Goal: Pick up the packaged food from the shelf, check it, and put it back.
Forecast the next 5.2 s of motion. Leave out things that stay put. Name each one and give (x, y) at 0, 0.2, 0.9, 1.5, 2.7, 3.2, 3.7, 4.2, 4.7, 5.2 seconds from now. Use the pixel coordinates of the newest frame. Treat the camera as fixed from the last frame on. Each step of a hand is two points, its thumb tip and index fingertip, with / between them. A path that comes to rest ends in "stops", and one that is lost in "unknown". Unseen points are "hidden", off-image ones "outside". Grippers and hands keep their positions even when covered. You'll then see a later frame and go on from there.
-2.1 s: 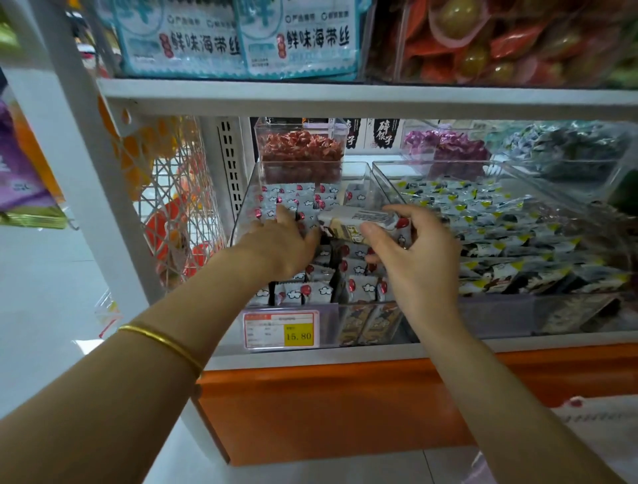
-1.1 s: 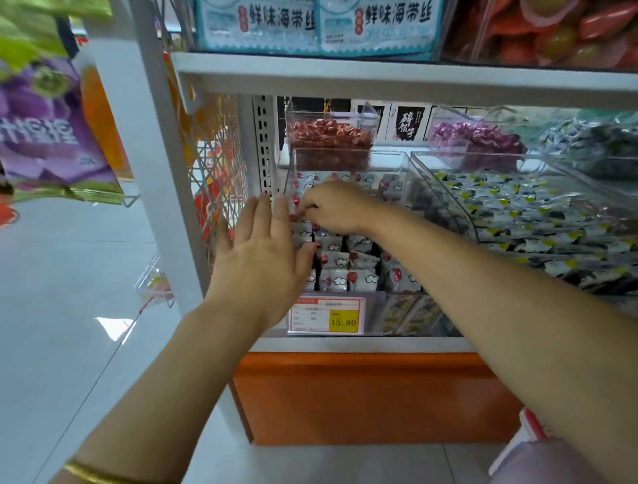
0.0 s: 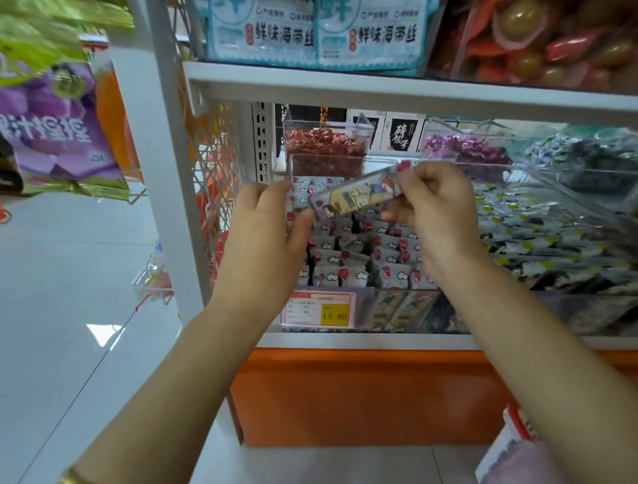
small white and yellow snack packet: (359, 195) (382, 227) (379, 249) (361, 240) (373, 279) (370, 233) (314, 184) hidden hidden hidden
small white and yellow snack packet: hidden hidden hidden hidden hidden hidden hidden hidden (311, 168) (392, 240)
left hand: (308, 202)/(288, 168) (327, 216)/(336, 220) (313, 238)/(322, 234) (329, 236)/(332, 234) (358, 252)/(349, 269) (342, 227)/(331, 194) (307, 237)/(277, 186) (309, 229)/(280, 185) (303, 220)/(281, 183) (356, 237)/(350, 201)
right hand: (402, 173)/(401, 178) (431, 214)/(425, 221) (431, 234)/(449, 261) (409, 243)/(404, 240) (402, 248)/(398, 269) (400, 230)/(405, 206) (307, 170)/(315, 158) (307, 171)/(305, 177) (323, 127)/(325, 132) (430, 208)/(430, 218)

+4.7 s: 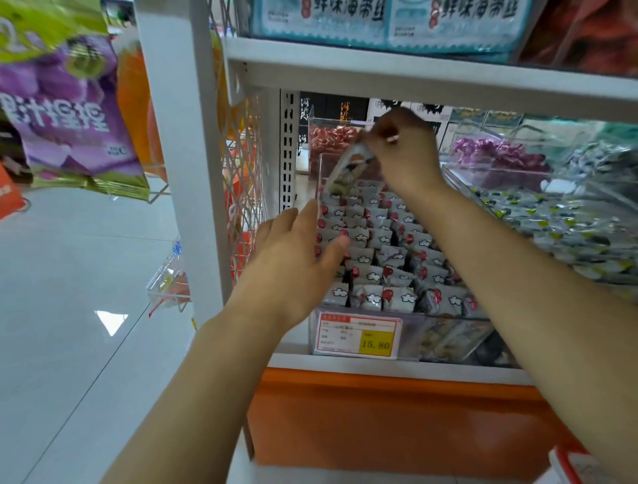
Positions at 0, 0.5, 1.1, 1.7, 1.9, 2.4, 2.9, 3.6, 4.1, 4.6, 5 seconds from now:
small white and yellow snack packet: (348, 171) (450, 261) (444, 259) (444, 270) (438, 275) (454, 303) (451, 306) (443, 293) (437, 241) (349, 178) hidden
left hand: (344, 232)/(317, 187) (428, 262)/(408, 214) (375, 231)/(399, 258) (400, 248)/(414, 240) (408, 265)/(415, 245) (434, 279)/(438, 279) (448, 280)/(447, 293) (442, 294)/(449, 267) (392, 228)/(363, 183) (361, 241)/(326, 187) (361, 244)/(328, 182)
right hand: (366, 125)/(368, 130) (501, 226)/(504, 238) (506, 250)/(517, 263) (491, 253)/(484, 250) (483, 258)/(469, 254) (476, 260)/(472, 276) (473, 263)/(470, 281) (485, 257)/(468, 281) (463, 238)/(460, 224) (349, 165)/(355, 145) (328, 198)/(330, 208)

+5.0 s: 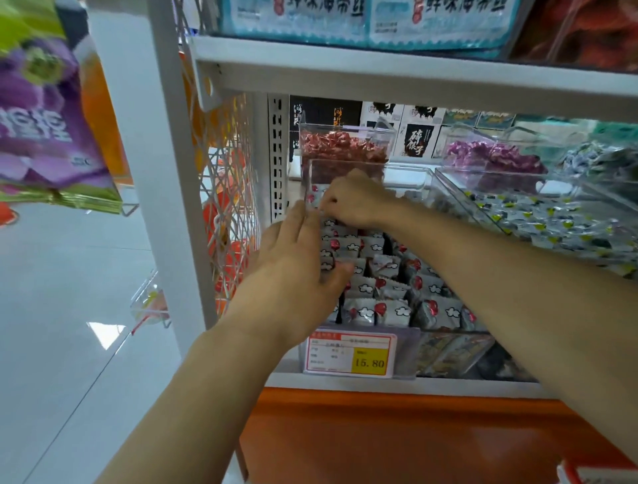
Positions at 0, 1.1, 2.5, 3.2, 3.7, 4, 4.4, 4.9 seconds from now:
small white and yellow snack packet: hidden (412, 235) (459, 285) (450, 282) (453, 284) (454, 284) (445, 282) (428, 294)
left hand: (351, 255)/(316, 190) (372, 240)/(353, 206) (419, 258)/(408, 271) (408, 278)/(393, 258) (398, 284)/(401, 280) (393, 284)/(402, 270) (368, 266)/(395, 262) (397, 284)/(406, 273)
right hand: (318, 206)/(321, 216) (473, 214)/(466, 222) (500, 264)/(532, 291) (504, 260)/(497, 276) (516, 258)/(500, 272) (520, 255)/(501, 270) (516, 255)/(503, 265) (486, 274)/(479, 244)

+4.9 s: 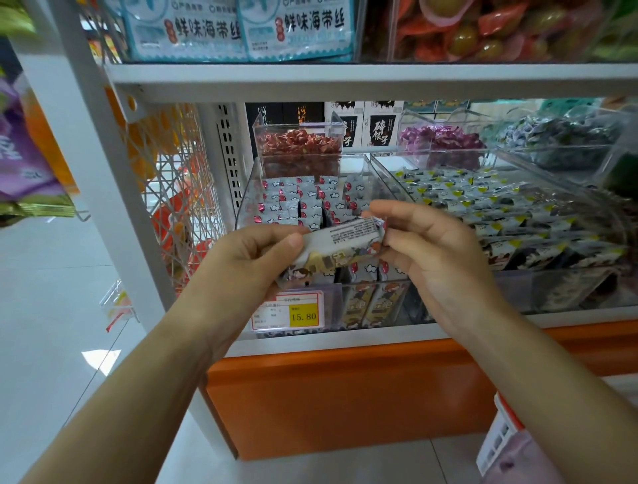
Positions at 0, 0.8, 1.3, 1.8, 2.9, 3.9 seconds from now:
small white and yellow snack packet: (334, 250) (338, 249) (343, 179) (341, 162) hidden hidden
left hand: (300, 242)/(317, 236) (313, 239)/(331, 223) (285, 200)/(274, 185) (324, 196)/(296, 174) (277, 203)/(245, 170) (266, 202)/(241, 172)
right hand: (382, 230)/(367, 205) (363, 231)/(356, 224) (353, 170)/(365, 160) (348, 149)/(363, 146) (263, 185)/(263, 190) (296, 129)/(296, 132)

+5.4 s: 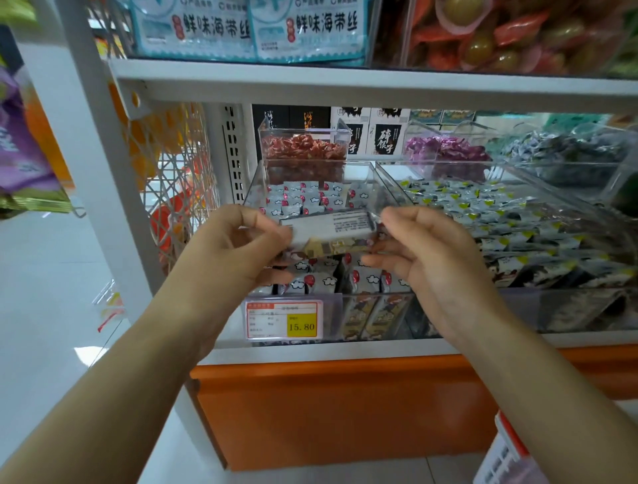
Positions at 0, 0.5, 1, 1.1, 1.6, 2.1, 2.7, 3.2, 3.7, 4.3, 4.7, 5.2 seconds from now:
small white and yellow snack packet: (328, 234) (338, 250) (339, 263) (334, 262) (339, 270) (333, 280) (337, 249) (349, 225) (340, 159) (291, 161) hidden hidden
left hand: (292, 228)/(283, 231) (308, 252)/(312, 211) (316, 244)/(323, 247) (309, 239)/(320, 250) (309, 243)/(317, 258) (300, 257)/(307, 262) (292, 228)/(306, 238) (295, 209)/(288, 188) (321, 186)/(295, 181) (314, 200)/(311, 197) (291, 218)/(272, 185) (278, 231)/(265, 198)
right hand: (378, 219)/(374, 226) (364, 227)/(360, 234) (362, 225)/(359, 242) (359, 227)/(356, 243) (369, 236)/(364, 247) (365, 242)/(360, 255) (369, 235)/(354, 239) (365, 219)/(360, 219) (345, 149)/(355, 146) (291, 148)/(306, 134) (275, 174)/(274, 176) (302, 211)/(289, 205)

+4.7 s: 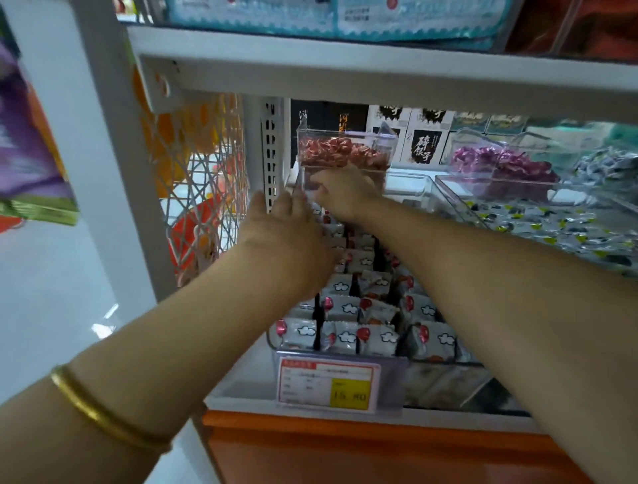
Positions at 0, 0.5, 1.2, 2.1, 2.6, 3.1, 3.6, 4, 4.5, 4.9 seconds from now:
small white and yellow snack packet: hidden hidden (348, 320) (436, 289) (430, 301) (433, 320) (453, 357) (421, 363) (431, 349) (400, 321)
left hand: (337, 243)/(315, 199) (326, 264)/(310, 218) (300, 284)/(309, 233) (361, 279)/(378, 283) (359, 292)/(381, 282) (378, 323)/(384, 267) (426, 338)/(408, 331) (387, 316)/(372, 352) (381, 318)/(398, 293) (341, 269)/(362, 299)
right hand: (317, 184)/(315, 186) (358, 240)/(343, 232) (359, 267)/(356, 281) (506, 280)/(501, 293) (503, 283)/(498, 297) (479, 297)/(457, 291) (478, 296)/(469, 322) (462, 306)/(453, 335) (490, 333)/(452, 345) (484, 312)/(432, 293)

